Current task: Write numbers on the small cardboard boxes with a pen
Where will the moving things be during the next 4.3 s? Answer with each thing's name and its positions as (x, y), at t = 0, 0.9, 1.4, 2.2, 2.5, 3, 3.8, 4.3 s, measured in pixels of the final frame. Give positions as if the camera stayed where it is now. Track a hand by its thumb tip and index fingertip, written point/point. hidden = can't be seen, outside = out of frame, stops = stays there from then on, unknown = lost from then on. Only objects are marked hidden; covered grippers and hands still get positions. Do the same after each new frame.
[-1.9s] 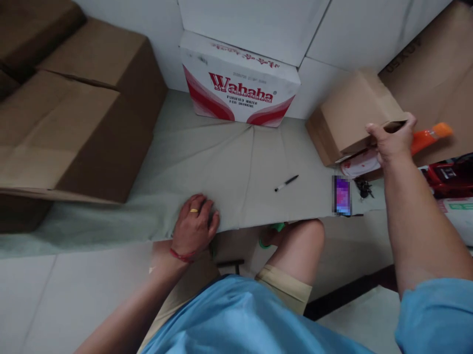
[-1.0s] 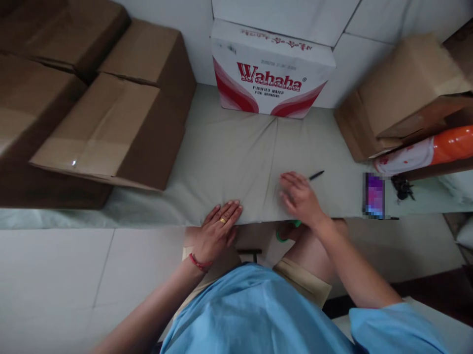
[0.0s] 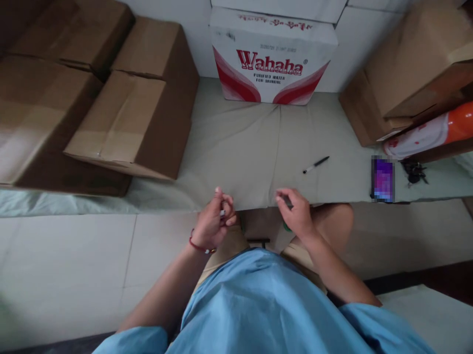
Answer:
small cardboard box with torn corner: (132, 126) (132, 126) (131, 124) (266, 210) (285, 231) (282, 209) (282, 212) (299, 200)
left hand: (221, 182)/(230, 203) (145, 176)/(125, 176) (188, 166)/(183, 156) (216, 210)/(218, 186) (258, 241)/(253, 194) (222, 216)/(240, 211) (213, 208)/(245, 209) (193, 222)/(241, 215)
right hand: (277, 198)/(273, 193) (279, 228)/(273, 228) (280, 225)/(277, 225) (333, 222)/(311, 201) (322, 222)/(307, 215) (334, 241)/(326, 211) (349, 248)/(339, 215) (353, 240)/(339, 231)

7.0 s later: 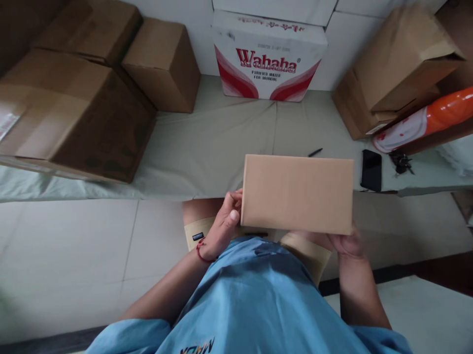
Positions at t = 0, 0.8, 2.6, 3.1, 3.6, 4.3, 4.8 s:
small cardboard box with torn corner: (297, 194) (264, 211) (298, 186) (296, 184) (295, 181) stops
black and clear pen: (314, 153) (314, 153) hidden hidden (324, 128) (317, 133) (317, 131)
left hand: (238, 212)/(246, 204) (241, 210)/(227, 193) (299, 220)/(316, 201) (302, 219)/(313, 196) (302, 217)/(309, 191) (301, 215)/(311, 186) (302, 215)/(310, 186)
right hand: (346, 227)/(335, 201) (311, 227)/(315, 206) (310, 158)/(308, 159) unknown

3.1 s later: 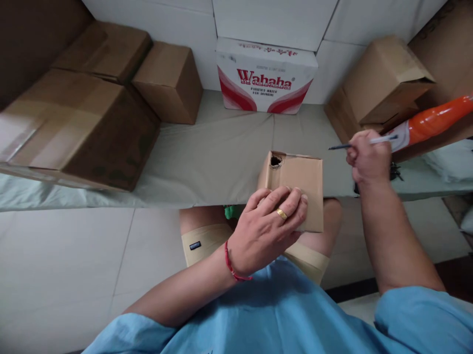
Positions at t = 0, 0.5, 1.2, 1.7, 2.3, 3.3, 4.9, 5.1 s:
left hand: (300, 223)/(309, 202) (300, 221)/(305, 197) (299, 220)/(306, 192) (300, 220)/(306, 192) (300, 220)/(305, 193) (300, 219)/(306, 193) (288, 223)/(302, 197) (288, 219)/(303, 195)

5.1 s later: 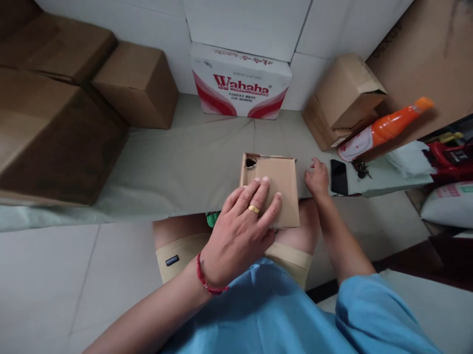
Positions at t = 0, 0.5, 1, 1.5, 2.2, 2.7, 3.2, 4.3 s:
small cardboard box with torn corner: (270, 190) (273, 183) (271, 184) (259, 174) (253, 173) (276, 179) (275, 181) (231, 187)
black smartphone: (339, 177) (339, 173) (333, 180) (264, 174) (259, 171) (339, 177) (334, 174) (334, 176)
left hand: (268, 222)/(281, 197) (264, 218)/(275, 203) (266, 218)/(272, 203) (263, 220)/(275, 193) (265, 216)/(273, 195) (264, 216)/(273, 197) (265, 219)/(265, 198) (193, 207)/(191, 198)
right hand: (309, 172)/(312, 160) (329, 177)/(346, 180) (325, 180)/(337, 179) (269, 197)/(295, 166) (264, 195)/(296, 167) (328, 182)/(349, 179) (324, 172)/(335, 170) (270, 182)/(262, 172)

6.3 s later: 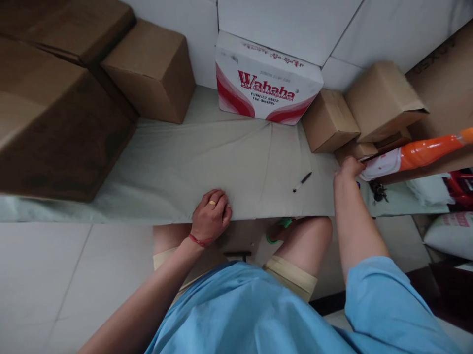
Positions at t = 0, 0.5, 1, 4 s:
small cardboard box with torn corner: (152, 71) (152, 71) (152, 71) (249, 225)
left hand: (228, 206)/(232, 200) (205, 192)/(207, 193) (159, 96)/(104, 65) (198, 227)/(210, 229)

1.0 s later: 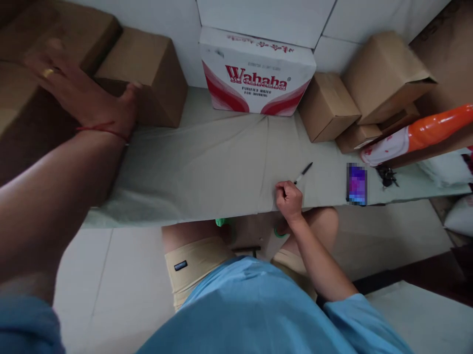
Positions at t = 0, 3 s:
small cardboard box with torn corner: (146, 77) (250, 220)
left hand: (149, 101)/(93, 77) (198, 225)/(212, 226)
right hand: (281, 189)/(275, 189) (315, 240)/(299, 212)

